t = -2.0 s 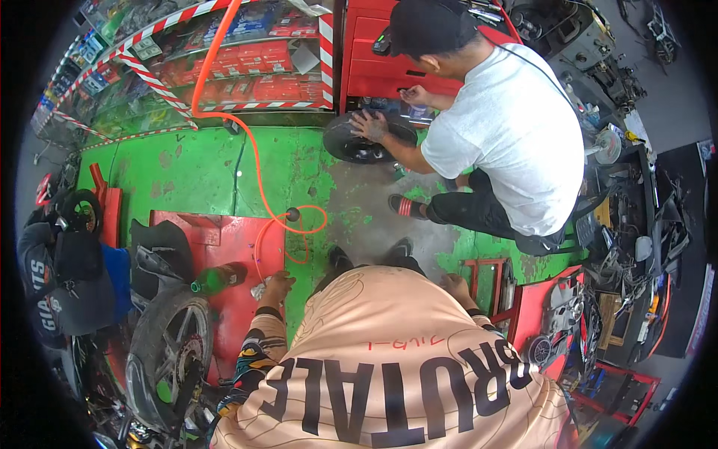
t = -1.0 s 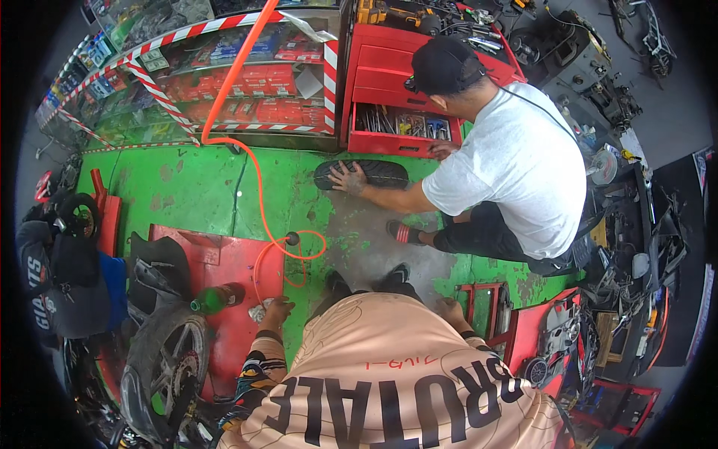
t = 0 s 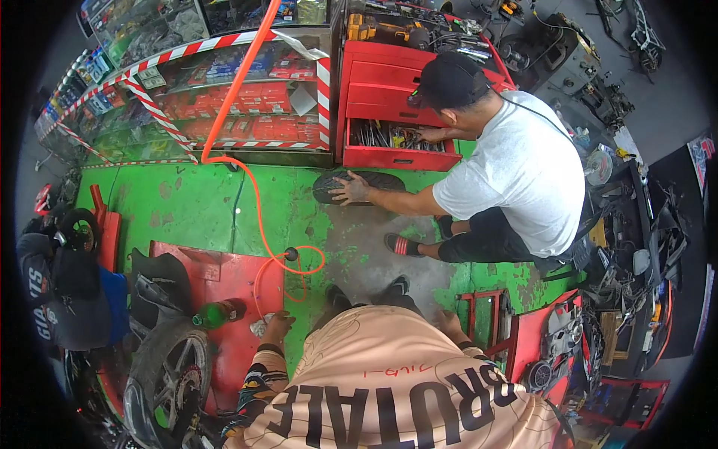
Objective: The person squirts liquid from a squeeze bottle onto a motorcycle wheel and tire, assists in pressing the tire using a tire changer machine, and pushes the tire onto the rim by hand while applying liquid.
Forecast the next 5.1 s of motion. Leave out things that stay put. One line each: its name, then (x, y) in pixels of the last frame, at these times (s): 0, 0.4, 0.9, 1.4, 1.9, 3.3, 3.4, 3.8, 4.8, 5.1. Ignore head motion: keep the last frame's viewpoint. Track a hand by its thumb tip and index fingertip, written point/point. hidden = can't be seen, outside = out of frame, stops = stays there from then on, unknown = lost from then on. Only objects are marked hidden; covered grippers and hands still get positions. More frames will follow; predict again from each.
left hand: (295, 319)/(288, 312) (295, 323)/(291, 312) (294, 318)/(287, 309) (291, 322)/(292, 314) (288, 314)/(284, 307) (289, 324)/(286, 323) (294, 333)/(288, 331) (301, 343)/(291, 340) (293, 333)/(289, 328) (293, 334)/(287, 329)
right hand: (437, 310)/(435, 314) (437, 310)/(435, 312) (438, 306)/(436, 308) (437, 304)/(434, 306) (437, 304)/(435, 307) (373, 193)/(321, 204) (388, 148)/(328, 156) (608, 94)/(553, 4) (410, 259)/(417, 250) (438, 299)/(444, 299)

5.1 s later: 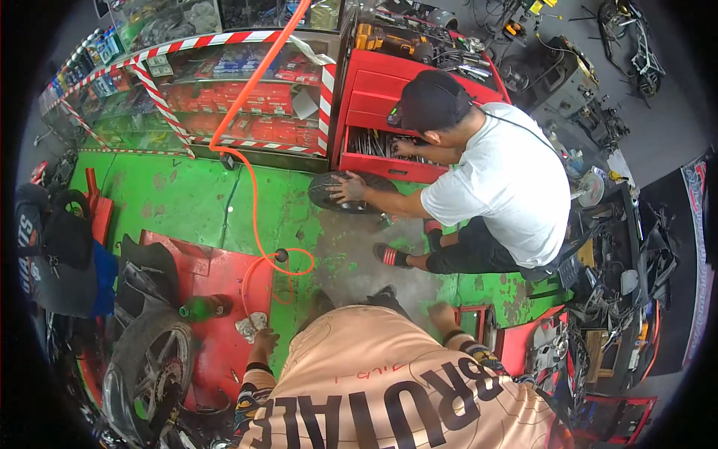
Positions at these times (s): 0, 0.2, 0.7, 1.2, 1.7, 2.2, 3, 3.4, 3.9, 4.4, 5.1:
left hand: (278, 335)/(272, 329) (279, 334)/(273, 328) (281, 319)/(275, 312) (278, 335)/(272, 329) (278, 325)/(274, 318) (276, 327)/(273, 320) (280, 325)/(275, 320) (280, 326)/(276, 321) (280, 326)/(274, 321) (277, 324)/(271, 319) (274, 325)/(271, 317)
right hand: (424, 309)/(431, 309) (437, 328)/(437, 332) (434, 316)/(433, 319) (434, 318)/(433, 322) (432, 315)/(432, 320) stops

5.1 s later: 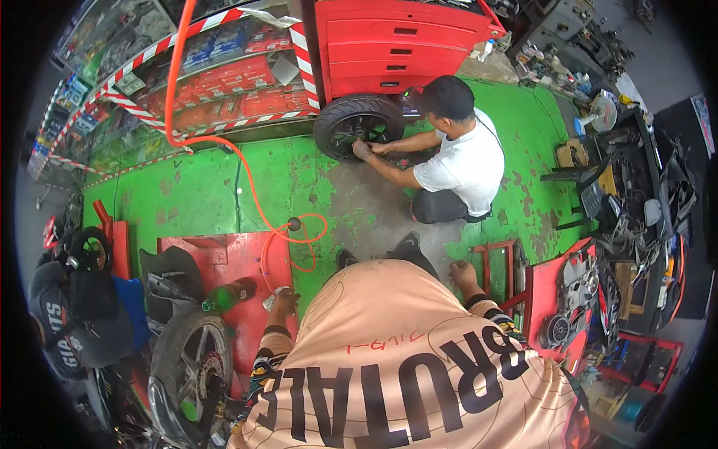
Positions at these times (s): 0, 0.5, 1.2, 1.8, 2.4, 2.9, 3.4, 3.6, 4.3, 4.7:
left hand: (300, 296)/(296, 289) (300, 290)/(297, 285) (330, 285)/(324, 280) (347, 291)/(338, 285) (322, 269)/(316, 264) (270, 152)/(258, 139) (225, 135)/(204, 130) (210, 147)/(190, 143) (224, 177)/(204, 172) (250, 190)/(233, 174)
right hand: (452, 264)/(452, 266) (455, 267)/(454, 270) (478, 245)/(478, 249) (484, 228)/(483, 231) (477, 218)/(476, 220) (464, 215)/(464, 220) (456, 233)/(455, 239) (455, 226)/(454, 232) (453, 212)/(452, 216) (462, 225)/(461, 229)

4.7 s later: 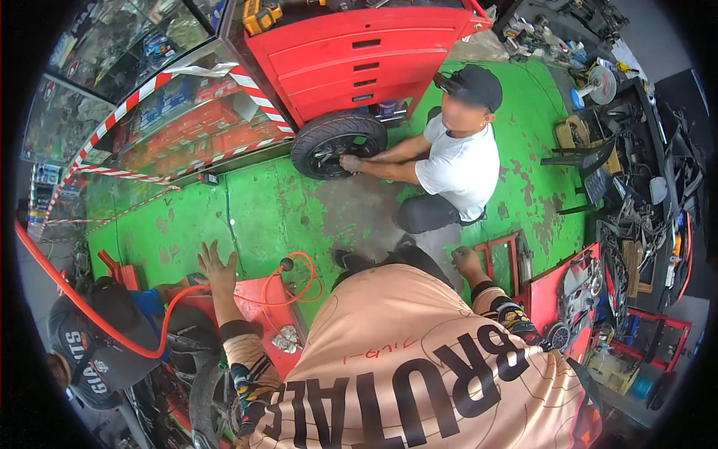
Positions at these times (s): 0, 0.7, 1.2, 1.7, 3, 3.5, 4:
green squeeze bottle with red cap: (389, 175) (389, 175) (389, 175) (389, 175) (389, 175) (389, 175) (371, 198)
left hand: (233, 258)/(214, 244) (232, 276)/(215, 276) (246, 115)/(224, 110) (437, 74)/(419, 55) (332, 232)/(325, 227) (350, 201)/(345, 197) (358, 201)/(350, 190)
right hand: (453, 253)/(453, 255) (481, 250)/(480, 253) (486, 239)/(485, 241) (482, 238)/(482, 242) (378, 249)/(380, 244) (362, 187)/(364, 181) (374, 189)/(378, 186)

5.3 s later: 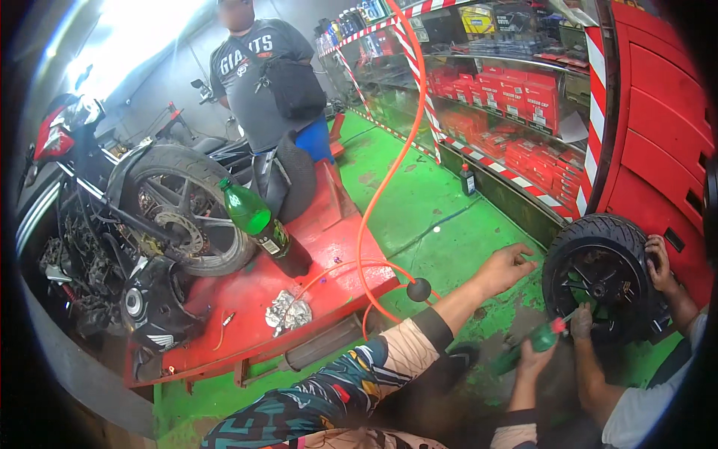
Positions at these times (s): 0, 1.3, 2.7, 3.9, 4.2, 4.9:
green squeeze bottle with red cap: (527, 347) (521, 365) (533, 374) (560, 358) (546, 364) (544, 364)
left hand: (536, 267)/(531, 257) (556, 279)/(554, 267) (561, 288)/(561, 273) (548, 279)/(551, 267) (553, 278)/(556, 266) (555, 284)/(559, 270)
right hand: (521, 343)/(546, 326) (527, 354)/(552, 338) (526, 360)/(549, 350) (516, 359)/(546, 350) stops

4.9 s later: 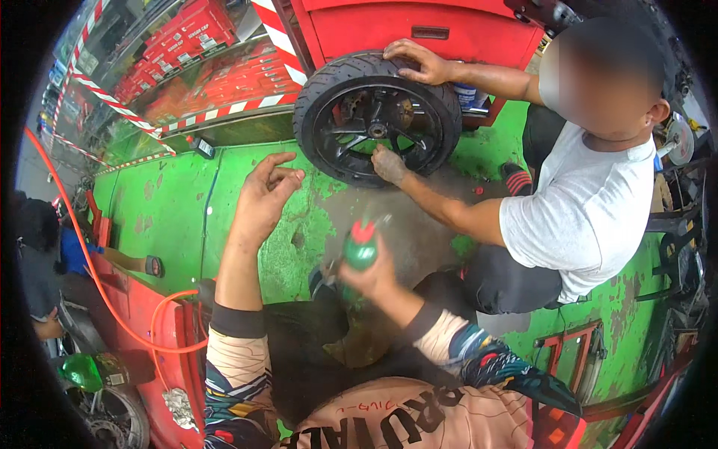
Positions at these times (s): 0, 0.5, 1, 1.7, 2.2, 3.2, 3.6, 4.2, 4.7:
green squeeze bottle with red cap: (358, 257) (369, 239) (368, 241) (351, 280) (361, 256) (369, 243) (360, 254) (359, 256) (364, 258)
right hand: (341, 258)/(362, 228) (348, 250)/(370, 221) (346, 259)/(366, 229) (336, 283)/(347, 251) (341, 260)/(362, 231) (344, 257)/(361, 226) (344, 254)/(354, 234) (343, 257)/(349, 237) (366, 250)/(354, 223)

